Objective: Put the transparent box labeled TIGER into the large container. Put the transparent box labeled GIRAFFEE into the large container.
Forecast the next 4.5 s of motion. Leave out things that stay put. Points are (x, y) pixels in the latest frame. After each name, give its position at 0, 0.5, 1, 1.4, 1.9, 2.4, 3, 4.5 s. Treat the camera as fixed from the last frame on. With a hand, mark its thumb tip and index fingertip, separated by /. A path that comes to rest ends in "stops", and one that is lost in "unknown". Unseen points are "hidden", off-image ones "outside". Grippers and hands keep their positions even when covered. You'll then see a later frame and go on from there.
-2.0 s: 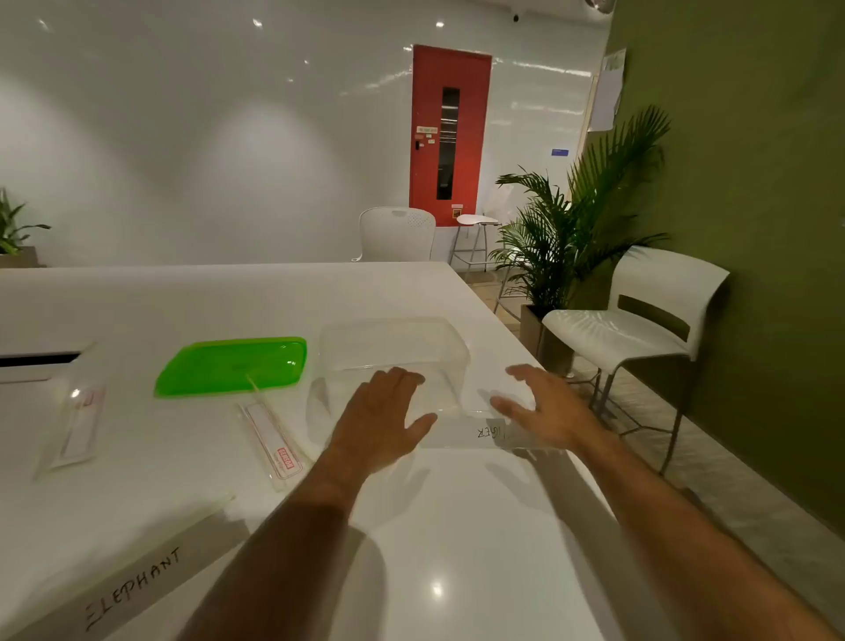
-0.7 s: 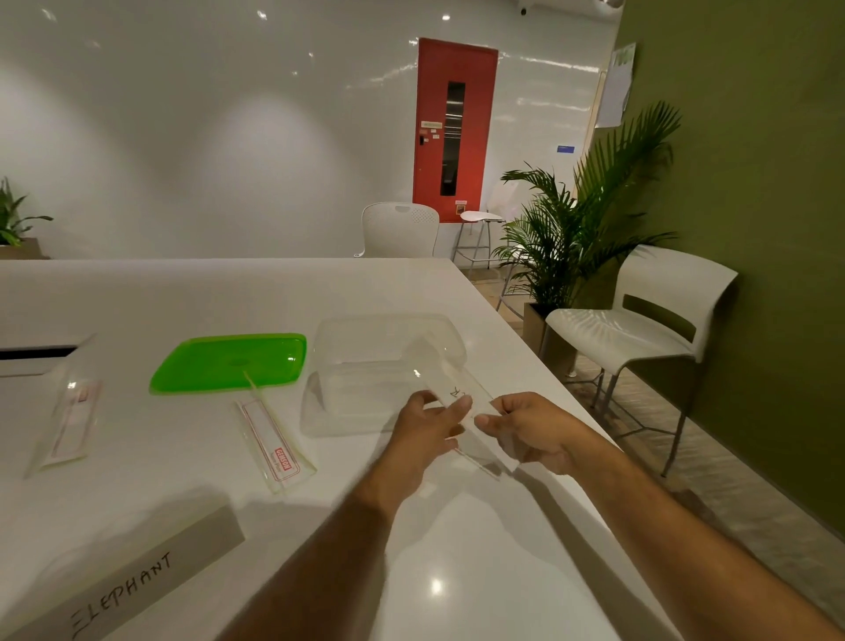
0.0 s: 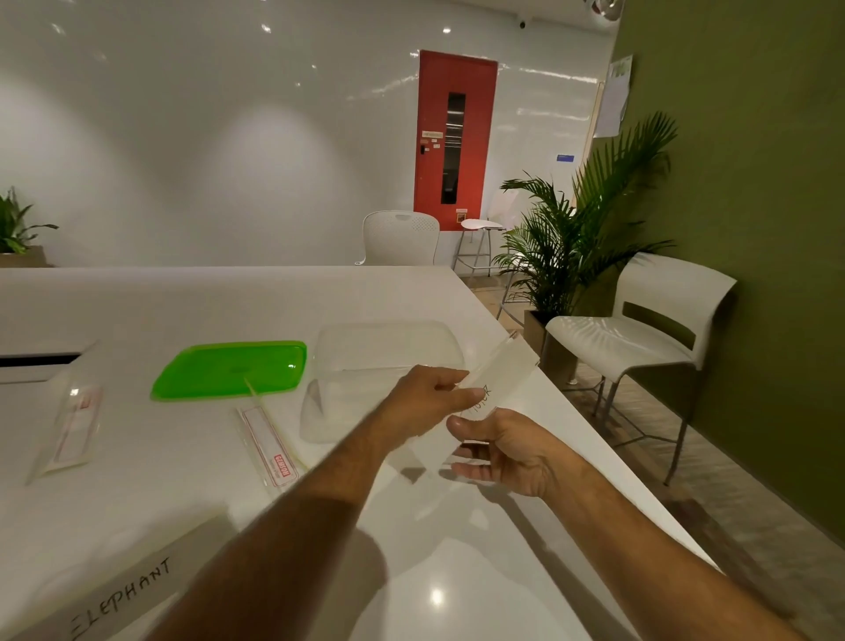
transparent box labeled TIGER: (473, 403) (441, 405) (446, 392) (417, 357) (392, 322) (388, 353) (389, 387) hidden
left hand: (487, 394)/(481, 383) (453, 401)/(453, 390) (405, 420)/(412, 389) (374, 384)/(375, 349) (353, 338)/(355, 317) (352, 372)/(351, 350) (349, 410)/(349, 380) (284, 403)/(255, 416)
right hand: (447, 428)/(446, 417) (462, 403)/(494, 355) (471, 390)/(483, 366) (448, 364)/(463, 342) (428, 339)/(425, 311) (418, 365)/(417, 341) (430, 376)/(425, 378) (268, 453)/(294, 442)

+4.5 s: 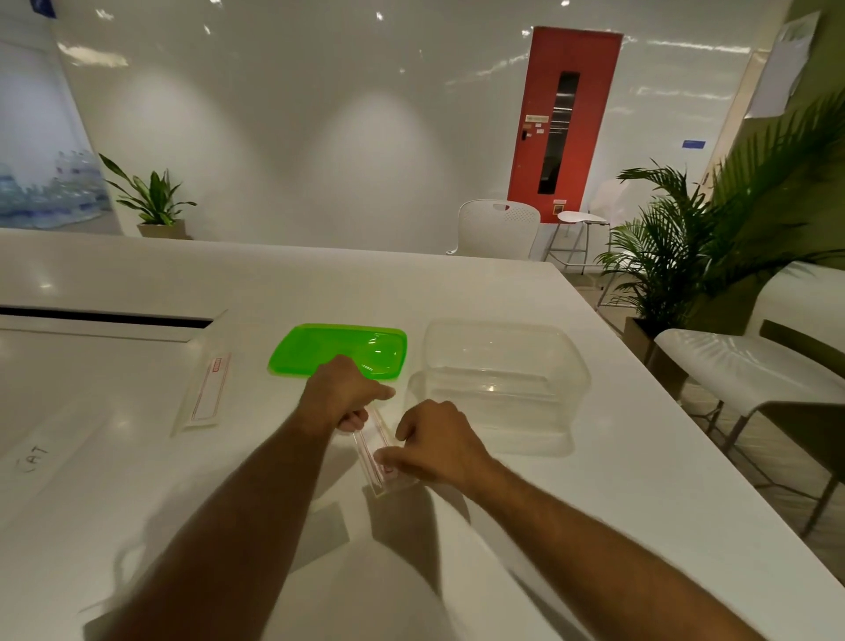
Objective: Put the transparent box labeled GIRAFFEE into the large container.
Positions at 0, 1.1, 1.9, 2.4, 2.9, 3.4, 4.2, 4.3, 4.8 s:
transparent box labeled GIRAFEE: (376, 447) (363, 422) (386, 403) (465, 359) (525, 328) (509, 343) (498, 377) stops
left hand: (390, 396)/(363, 405) (369, 379)/(373, 392) (383, 368)/(379, 380) (436, 377)/(437, 345) (481, 334)/(487, 316) (477, 352)/(480, 333) (471, 382)/(475, 359) (471, 382)/(477, 358) (486, 369)/(487, 347)
right hand: (376, 449)/(399, 439) (392, 439)/(386, 382) (430, 433)/(424, 383) (505, 394)/(495, 353) (555, 343)/(535, 321) (539, 356)/(526, 334) (529, 387)/(521, 373) (530, 388)/(522, 375) (516, 367)/(509, 344)

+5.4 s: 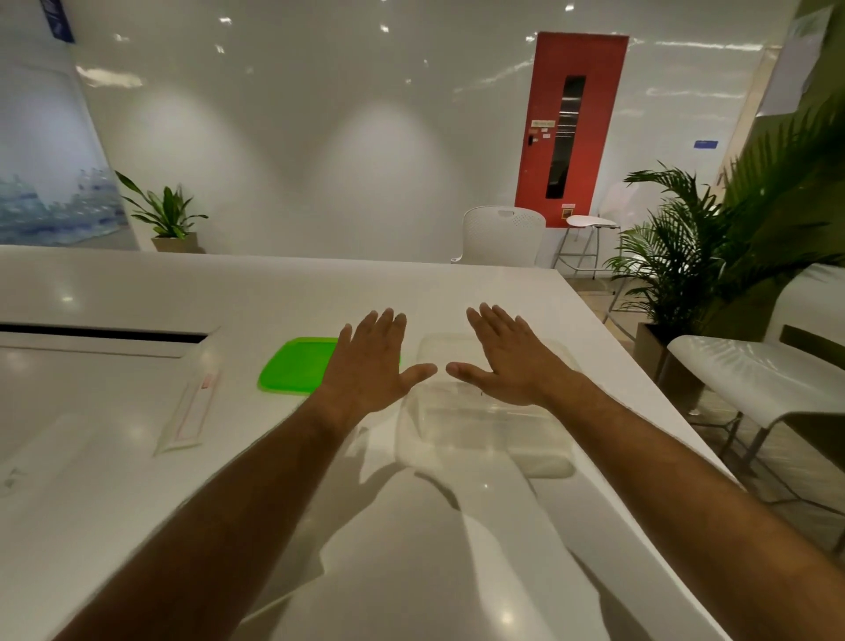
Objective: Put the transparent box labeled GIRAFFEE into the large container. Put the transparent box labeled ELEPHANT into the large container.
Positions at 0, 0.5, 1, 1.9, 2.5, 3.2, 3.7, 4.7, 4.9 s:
transparent box labeled ELEPHANT: (199, 616) (199, 616) (185, 628) (235, 580) (395, 442) (498, 356) (499, 391) (499, 415) (498, 418)
left hand: (428, 364)/(394, 313) (297, 455)/(251, 390) (166, 612)/(144, 540) (188, 638)/(190, 574) (352, 472)/(346, 417) (461, 373)/(456, 344) (460, 406)/(456, 379) (449, 428)/(453, 400) (452, 414)/(458, 395)
right hand: (448, 366)/(469, 311) (312, 467)/(333, 381) (230, 616)/(234, 506) (294, 582)/(286, 530) (435, 460)/(427, 406) (530, 379)/(522, 346) (529, 409)/(525, 387) (537, 414)/(522, 405) (536, 401)/(520, 401)

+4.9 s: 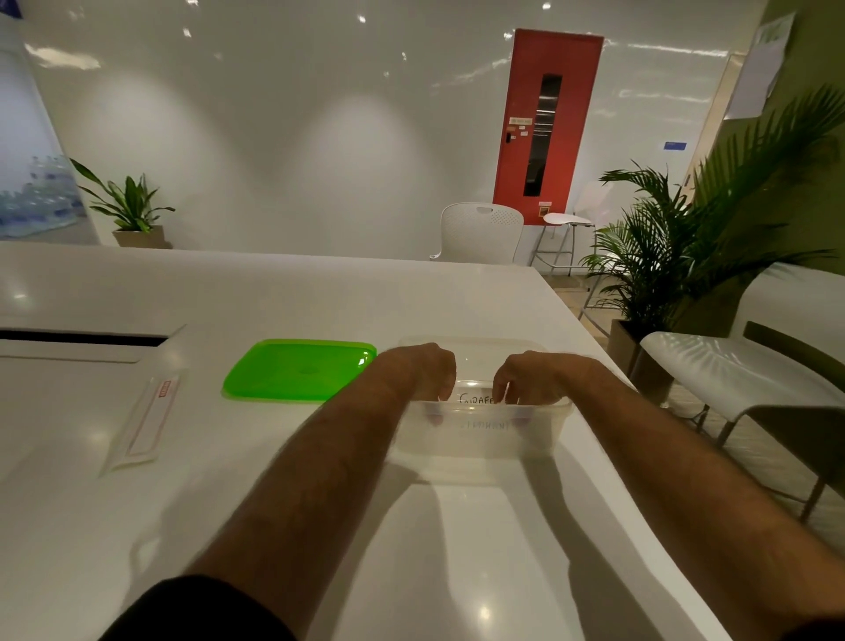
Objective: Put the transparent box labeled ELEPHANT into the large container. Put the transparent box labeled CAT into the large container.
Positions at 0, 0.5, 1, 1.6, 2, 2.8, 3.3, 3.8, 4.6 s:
transparent box labeled CAT: hidden hidden hidden outside outside outside (190, 439) (351, 368) (464, 363)
left hand: (431, 419)/(436, 400) (346, 346)/(335, 328) (11, 474)/outside outside outside outside (143, 468)/(171, 412) (304, 383)/(326, 342) (421, 373)/(430, 344)
right hand: (517, 404)/(500, 404) (408, 348)/(409, 331) (160, 442)/(158, 395) outside outside (90, 533)/(94, 476) (272, 447)/(270, 403) (415, 387)/(405, 345) (501, 384)/(492, 352)

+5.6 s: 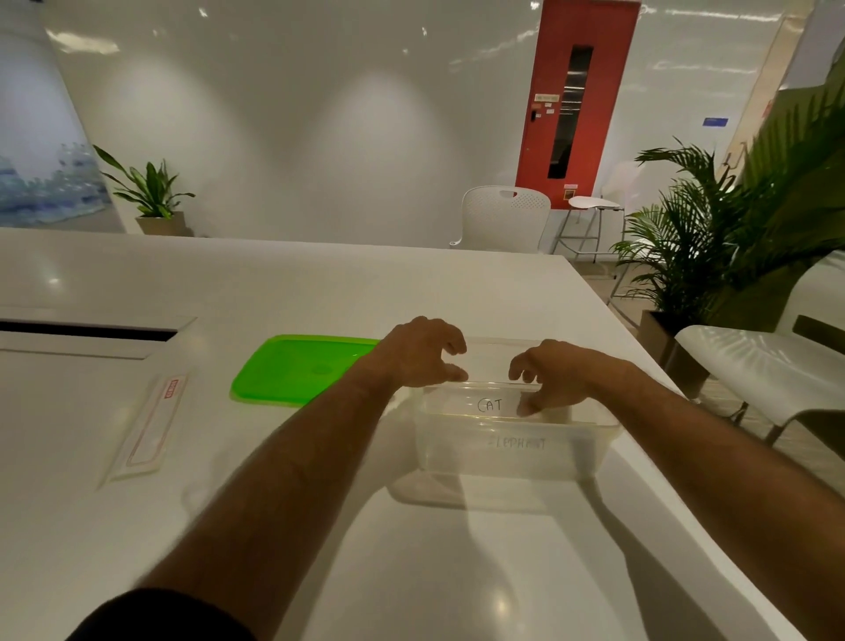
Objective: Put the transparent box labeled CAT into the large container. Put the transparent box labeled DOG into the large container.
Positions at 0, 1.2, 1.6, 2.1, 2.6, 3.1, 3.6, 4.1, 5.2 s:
transparent box labeled CAT: (486, 402) (465, 413) stops
transparent box labeled DOG: (150, 424) (138, 434) (124, 441) (132, 436) (137, 416) (154, 413) (156, 399) (100, 336) (346, 332)
left hand: (467, 377)/(461, 355) (102, 445)/(97, 438) (66, 452)/(97, 440) (113, 444)/(113, 440) (125, 401)/(135, 411) (151, 392)/(161, 376) (172, 398)/(161, 360) (210, 368)/(164, 331) (346, 343)/(325, 313)
right hand: (523, 412)/(513, 381) (170, 421)/(158, 385) (174, 416)/(156, 388) (213, 397)/(185, 406) (179, 363)/(242, 315) (202, 369)/(210, 378) (199, 368)/(214, 366) (197, 345)/(208, 332) (442, 368)/(431, 320)

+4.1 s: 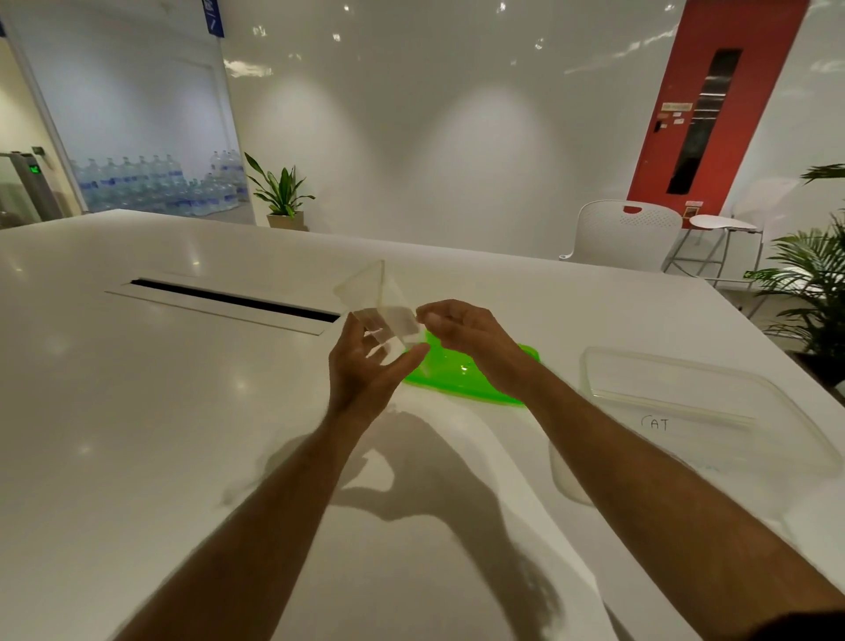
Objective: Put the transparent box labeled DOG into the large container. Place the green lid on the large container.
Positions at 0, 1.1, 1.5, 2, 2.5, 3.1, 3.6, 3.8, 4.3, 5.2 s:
transparent box labeled DOG: (383, 312) (619, 331) (737, 379) (733, 428) (725, 452) (565, 562) stops
large clear plastic container: (693, 427) (693, 427) (693, 427) (693, 427) (693, 427) (687, 432) (673, 443) (646, 462) (575, 519) (561, 532)
left hand: (423, 349)/(391, 313) (545, 343)/(527, 313) (636, 386)/(623, 346) (619, 421)/(619, 406) (621, 441)/(614, 417) (610, 351)/(605, 370) (568, 350)/(587, 364) (534, 366)/(544, 368) (445, 425)/(479, 417) (411, 391)/(422, 390)
right hand: (426, 328)/(419, 319) (637, 378)/(622, 331) (746, 433)/(718, 376) (745, 455)/(716, 426) (741, 467)/(712, 440) (842, 378)/(766, 410) outside/(754, 413) (827, 411)/(725, 437) (764, 472)/(677, 494) (775, 430)/(704, 439)

